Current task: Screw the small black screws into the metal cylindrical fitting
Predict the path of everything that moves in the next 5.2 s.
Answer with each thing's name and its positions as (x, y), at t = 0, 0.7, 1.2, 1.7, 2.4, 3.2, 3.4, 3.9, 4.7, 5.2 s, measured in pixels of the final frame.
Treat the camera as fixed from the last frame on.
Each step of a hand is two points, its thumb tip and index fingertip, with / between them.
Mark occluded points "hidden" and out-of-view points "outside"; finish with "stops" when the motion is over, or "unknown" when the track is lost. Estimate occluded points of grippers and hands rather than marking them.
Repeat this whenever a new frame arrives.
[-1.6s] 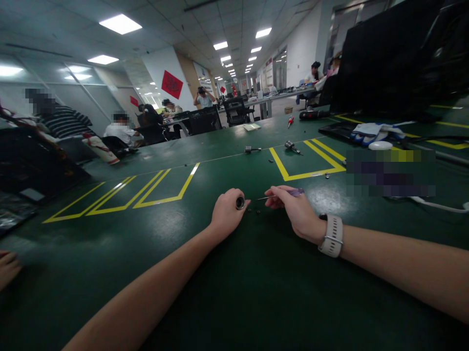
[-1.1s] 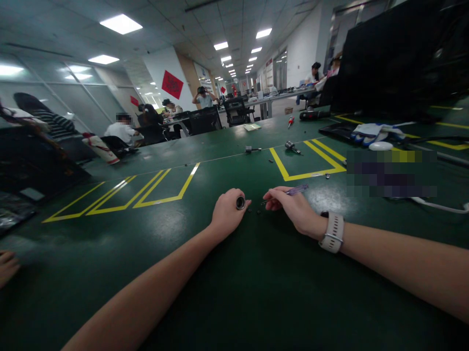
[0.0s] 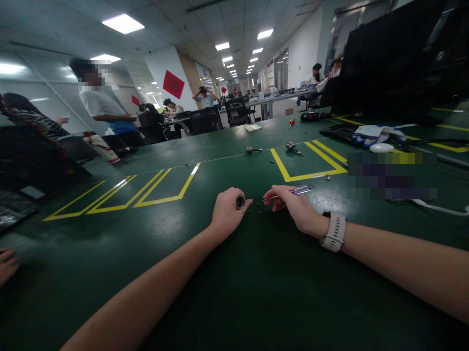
metal cylindrical fitting: (240, 202) (227, 195) (238, 196) (239, 195) (243, 198) stops
purple-handled screwdriver: (289, 195) (284, 198) (282, 201) (281, 201) (272, 212) (268, 216) (275, 208) (281, 198) (277, 207) (272, 209)
left hand: (251, 201)/(244, 202) (243, 197)/(235, 192) (240, 200)/(238, 187) (242, 201)/(240, 188) (245, 203)/(245, 188) (247, 200)/(246, 191) (246, 200)/(246, 192) (244, 198)/(239, 192) (245, 200)/(242, 191) (248, 201)/(248, 193)
right hand: (271, 187)/(265, 200) (263, 195)/(266, 208) (263, 200)/(268, 213) (262, 200)/(260, 205) (260, 212)/(255, 213) (259, 218)/(254, 218) (262, 206)/(260, 211) (269, 196)/(268, 203) (263, 204)/(260, 210) (259, 210)/(254, 211)

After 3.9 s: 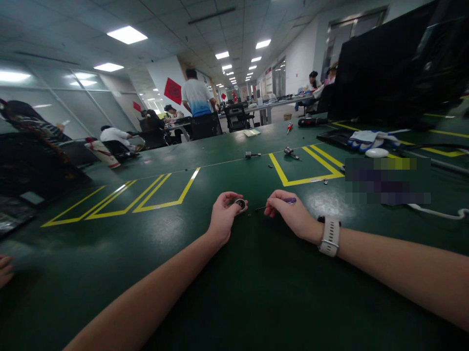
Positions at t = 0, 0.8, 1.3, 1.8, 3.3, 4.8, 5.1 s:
purple-handled screwdriver: (279, 203) (275, 211) (270, 214) (270, 214) (272, 213) (267, 214) (266, 215)
right hand: (268, 201)/(267, 208) (262, 208)/(259, 215) (258, 215)/(252, 215) (257, 215)/(254, 216) (257, 214)/(255, 216) (256, 218)/(250, 217) (257, 219)/(249, 218)

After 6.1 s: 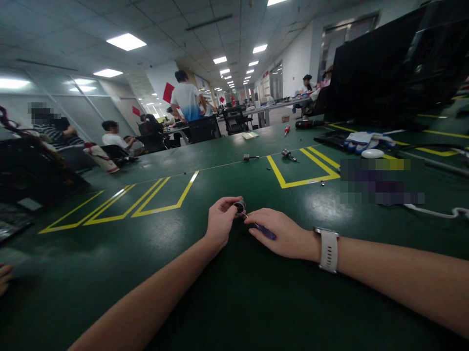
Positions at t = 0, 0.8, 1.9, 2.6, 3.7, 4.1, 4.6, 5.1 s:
metal cylindrical fitting: (239, 207) (238, 207) (218, 195) (201, 196) (238, 216) (238, 216) (235, 215) (236, 208)
purple-handled screwdriver: (260, 227) (259, 229) (259, 223) (258, 221) (268, 217) (266, 222) (261, 211) (262, 206)
left hand: (242, 207)/(241, 200) (240, 206)/(239, 201) (223, 198)/(221, 189) (209, 201)/(206, 193) (248, 218)/(244, 218) (245, 217)/(243, 218) (248, 218)/(242, 217) (239, 216)/(241, 208)
right hand: (251, 233)/(242, 227) (253, 232)/(241, 227) (253, 229)/(244, 222) (251, 226)/(244, 221) (254, 219)/(254, 224) (253, 223)/(253, 226) (255, 211)/(253, 215) (249, 208)/(249, 211)

